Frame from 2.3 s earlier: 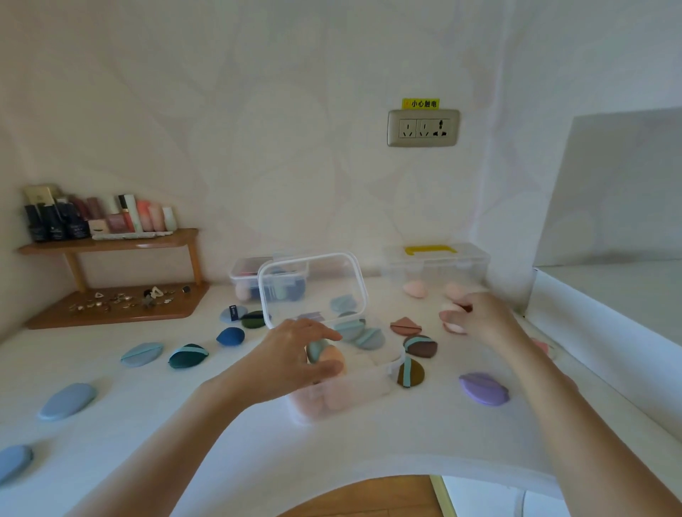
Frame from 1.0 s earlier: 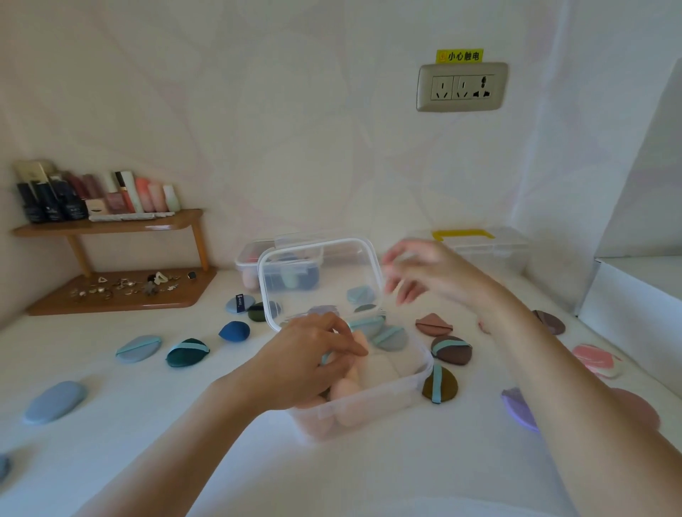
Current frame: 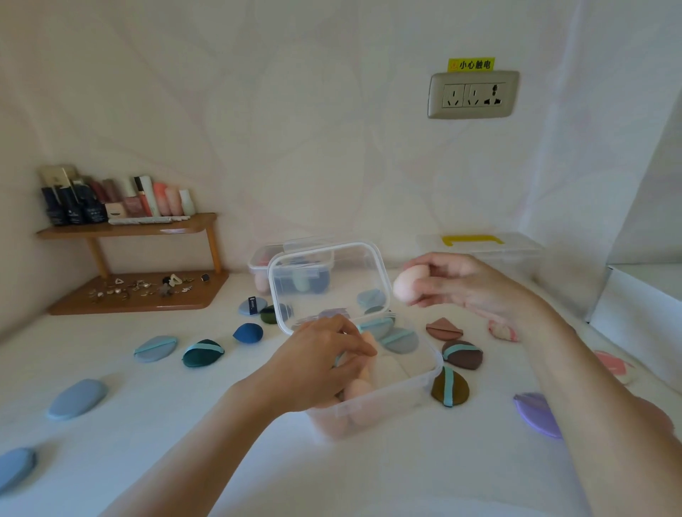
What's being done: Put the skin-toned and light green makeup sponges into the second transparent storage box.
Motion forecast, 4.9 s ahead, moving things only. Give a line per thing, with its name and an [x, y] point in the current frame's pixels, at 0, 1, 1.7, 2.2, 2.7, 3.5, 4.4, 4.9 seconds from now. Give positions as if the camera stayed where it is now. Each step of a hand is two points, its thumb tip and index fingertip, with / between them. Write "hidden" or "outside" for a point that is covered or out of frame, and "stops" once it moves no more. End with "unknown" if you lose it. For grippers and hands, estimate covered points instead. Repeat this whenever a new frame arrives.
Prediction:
clear sponge box with hinged lid: [371, 390] [371, 390] [371, 390] [371, 390] [371, 390] [371, 390] [343, 406] [359, 415]
skin-toned makeup sponge: [411, 284] [386, 366] [393, 391] stops
skin-toned makeup sponge: [506, 290] [506, 290] [458, 294] [403, 299] [395, 360] [386, 359] [360, 367] [375, 371]
left hand: [366, 353]/[380, 347] [363, 356]/[393, 347] [364, 353]/[391, 339] [361, 354]/[386, 344] [357, 360]/[384, 345] [362, 358]/[381, 338] [229, 276]/[233, 306] unknown
right hand: [413, 288]/[403, 274] [381, 366]/[370, 339] [497, 302]/[490, 283] [391, 307]/[372, 292] [401, 377]/[384, 354] [394, 382]/[381, 347] [368, 357]/[347, 344] [381, 357]/[382, 358]

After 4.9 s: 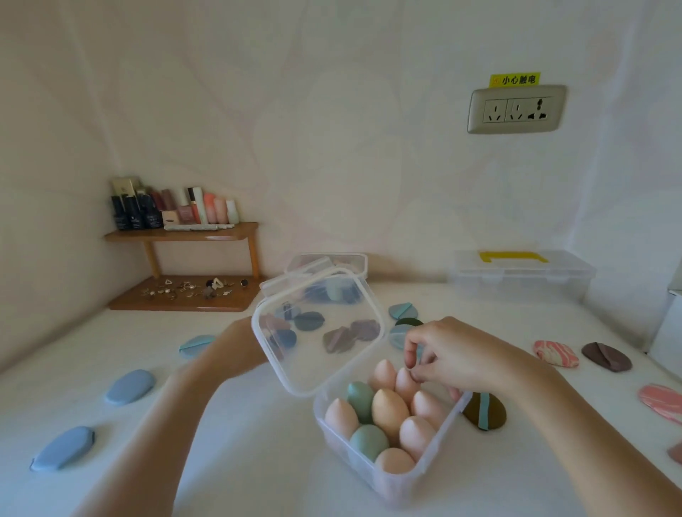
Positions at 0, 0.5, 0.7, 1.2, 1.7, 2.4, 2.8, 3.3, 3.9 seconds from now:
clear sponge box with hinged lid: [388, 429] [390, 424] [387, 424] [378, 431] [375, 424] [363, 380] [357, 374] [355, 370] [350, 369]
skin-toned makeup sponge: [407, 384] [405, 382] [404, 381] [409, 391] [407, 369] [407, 369] hidden hidden hidden
dark blue makeup sponge: [282, 339] [249, 298] [228, 238] [395, 358] [393, 360] [388, 338] stops
right hand: [412, 371]/[413, 372] [413, 372]/[410, 362] [405, 374]/[409, 367] [416, 384]/[397, 383] [411, 364]/[418, 346] [413, 321]/[410, 335] [417, 305]/[405, 328] [397, 372]/[391, 340] [404, 374]/[402, 353]

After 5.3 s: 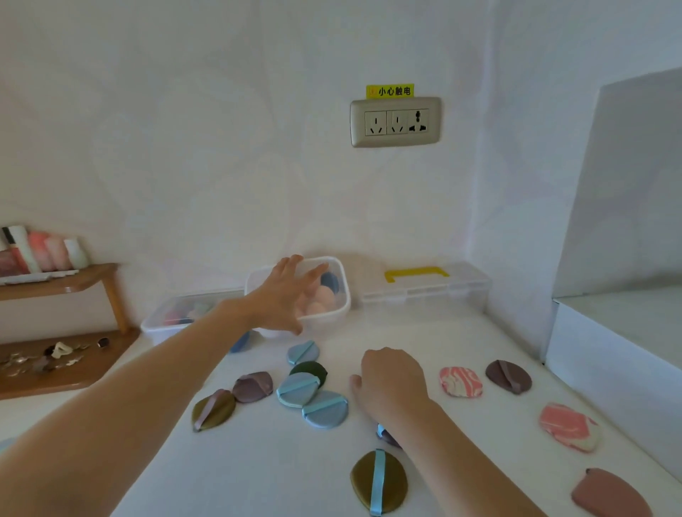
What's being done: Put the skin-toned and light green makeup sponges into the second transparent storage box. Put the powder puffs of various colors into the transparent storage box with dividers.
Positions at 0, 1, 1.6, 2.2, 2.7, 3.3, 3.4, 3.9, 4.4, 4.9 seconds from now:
clear sponge box with hinged lid: [300, 295] [304, 315] stops
clear divided box with yellow handle: [422, 295] [417, 294] [425, 271] [365, 295] outside outside outside outside outside outside
left hand: [303, 332]/[324, 262] [392, 305]/[393, 274] [404, 275]/[403, 253] [317, 297]/[309, 256] outside outside outside outside outside outside/[8, 506]
right hand: [354, 364]/[366, 379] [458, 367]/[456, 363] [464, 358]/[468, 364] [411, 322]/[459, 200] outside/[222, 443] outside/[218, 507] outside/[227, 509] outside outside/[307, 456] outside

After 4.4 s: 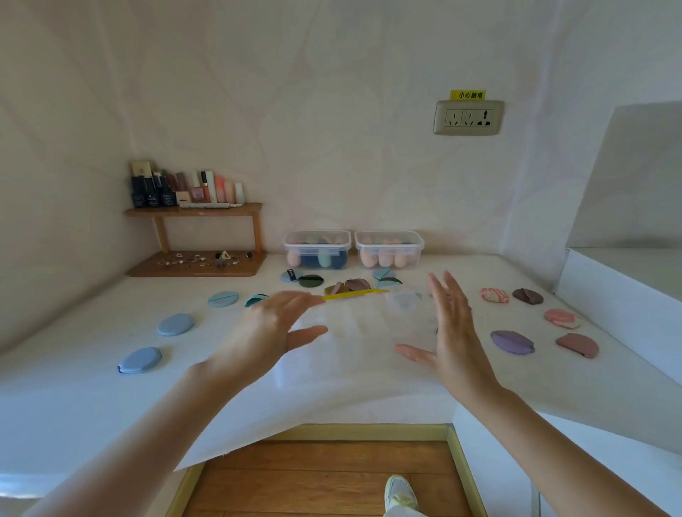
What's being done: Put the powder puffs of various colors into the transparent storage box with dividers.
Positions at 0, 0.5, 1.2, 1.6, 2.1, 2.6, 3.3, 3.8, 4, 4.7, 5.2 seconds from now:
clear divided box with yellow handle: [357, 339] [347, 335] [335, 321] [323, 317] [325, 316] [323, 313] [350, 300] stops
round pale blue powder puff: [141, 360] [141, 360] [137, 360] [135, 360] [249, 290] [263, 318] [329, 330] [334, 333] [344, 334] stops
purple powder puff: [513, 342] [513, 342] [513, 342] [513, 342] [513, 342] [513, 342] [513, 342] [470, 314] [452, 302] [354, 320] hidden
olive powder puff with blue strap: [446, 324] [446, 324] [446, 324] [446, 324] [446, 324] [446, 324] [446, 324] [446, 324] [446, 324] [446, 324] [432, 314]
left hand: [328, 326]/[323, 299] [271, 279]/[275, 296] [199, 292]/[200, 307] [151, 373]/[144, 362] [265, 292]/[280, 295] [267, 316]/[293, 324] [347, 335]/[350, 327] [355, 332]/[348, 323] [357, 331]/[348, 320] [353, 342]/[348, 329] [355, 341]/[349, 329]
right hand: [395, 344]/[429, 275] [395, 346]/[411, 323] [377, 330]/[395, 287] [373, 324]/[377, 282] [390, 315]/[386, 284] [392, 307]/[389, 280] [460, 318]/[464, 298] [485, 318]/[485, 332] [469, 291]/[469, 297] [348, 305]/[351, 320] [380, 289]/[375, 301]

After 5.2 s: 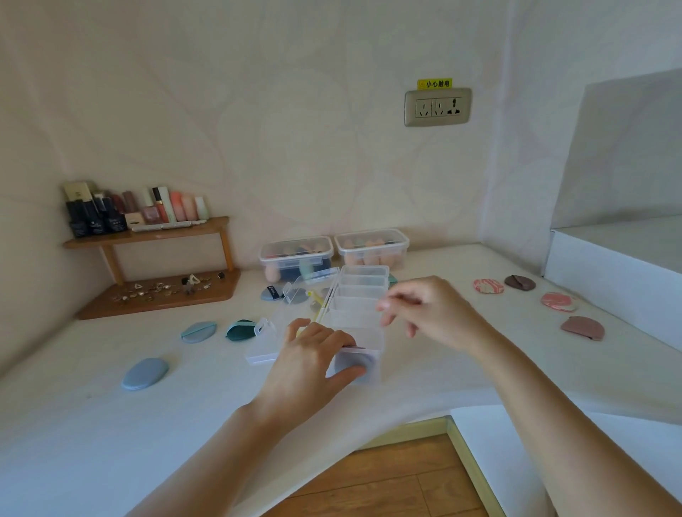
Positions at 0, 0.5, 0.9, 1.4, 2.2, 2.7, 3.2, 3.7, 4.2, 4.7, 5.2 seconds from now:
olive powder puff with blue strap: [434, 318] [421, 308] [410, 300] [373, 337] [364, 341] [369, 340] [375, 338] stops
dark teal powder puff with blue strap: [241, 330] [241, 330] [241, 330] [241, 330] [241, 330] [245, 331] [303, 297] [331, 312] [352, 319] [360, 326] [377, 335]
left hand: [365, 364]/[353, 350] [374, 360]/[358, 352] [377, 360]/[362, 348] [374, 358]/[364, 339] [299, 299]/[302, 298] [243, 325]/[232, 321] [292, 302]/[288, 296] [320, 306]/[333, 303] [343, 312]/[344, 323] [357, 319]/[360, 313] [375, 326]/[377, 321]
right hand: [384, 301]/[379, 314] [446, 313]/[446, 311] [415, 284]/[410, 288] [355, 314]/[360, 329] [372, 329]/[391, 343] [353, 339]/[364, 342] [359, 375]/[357, 346] [375, 357]/[364, 343] [370, 369]/[370, 354] [365, 360]/[364, 328] [375, 364]/[391, 337]

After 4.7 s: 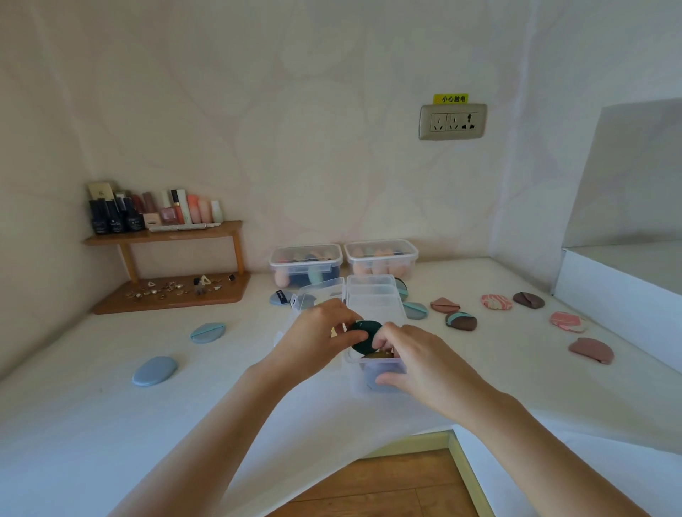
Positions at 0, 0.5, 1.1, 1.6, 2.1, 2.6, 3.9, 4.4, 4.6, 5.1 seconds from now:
clear divided box with yellow handle: [375, 329] [375, 329] [375, 329] [375, 329] [375, 329] [375, 329] [375, 329] [375, 329] [375, 329] [352, 307]
dark teal powder puff with blue strap: [367, 336] [382, 346] [384, 347] [386, 348] [380, 347] [385, 343] [342, 349] stops
grey-blue powder puff with blue strap: [401, 289] [401, 289] [401, 289] [401, 289] [401, 289] [401, 289] [401, 289] [391, 282] [391, 255] [350, 313]
left hand: [364, 330]/[367, 324] [381, 337]/[384, 333] [378, 332]/[372, 333] [398, 336]/[388, 332] [368, 329]/[363, 335] [378, 329]/[378, 339] [368, 368]/[350, 350] [360, 355]/[348, 327] [360, 357]/[350, 334] [363, 358]/[340, 327]
right hand: [370, 370]/[370, 339] [379, 375]/[397, 350] [389, 364]/[393, 343] [408, 359]/[400, 349] [402, 374]/[397, 355] [405, 373]/[400, 353] [408, 305]/[403, 291] [387, 284]/[386, 286] [398, 253]/[393, 253] [340, 313]/[334, 308]

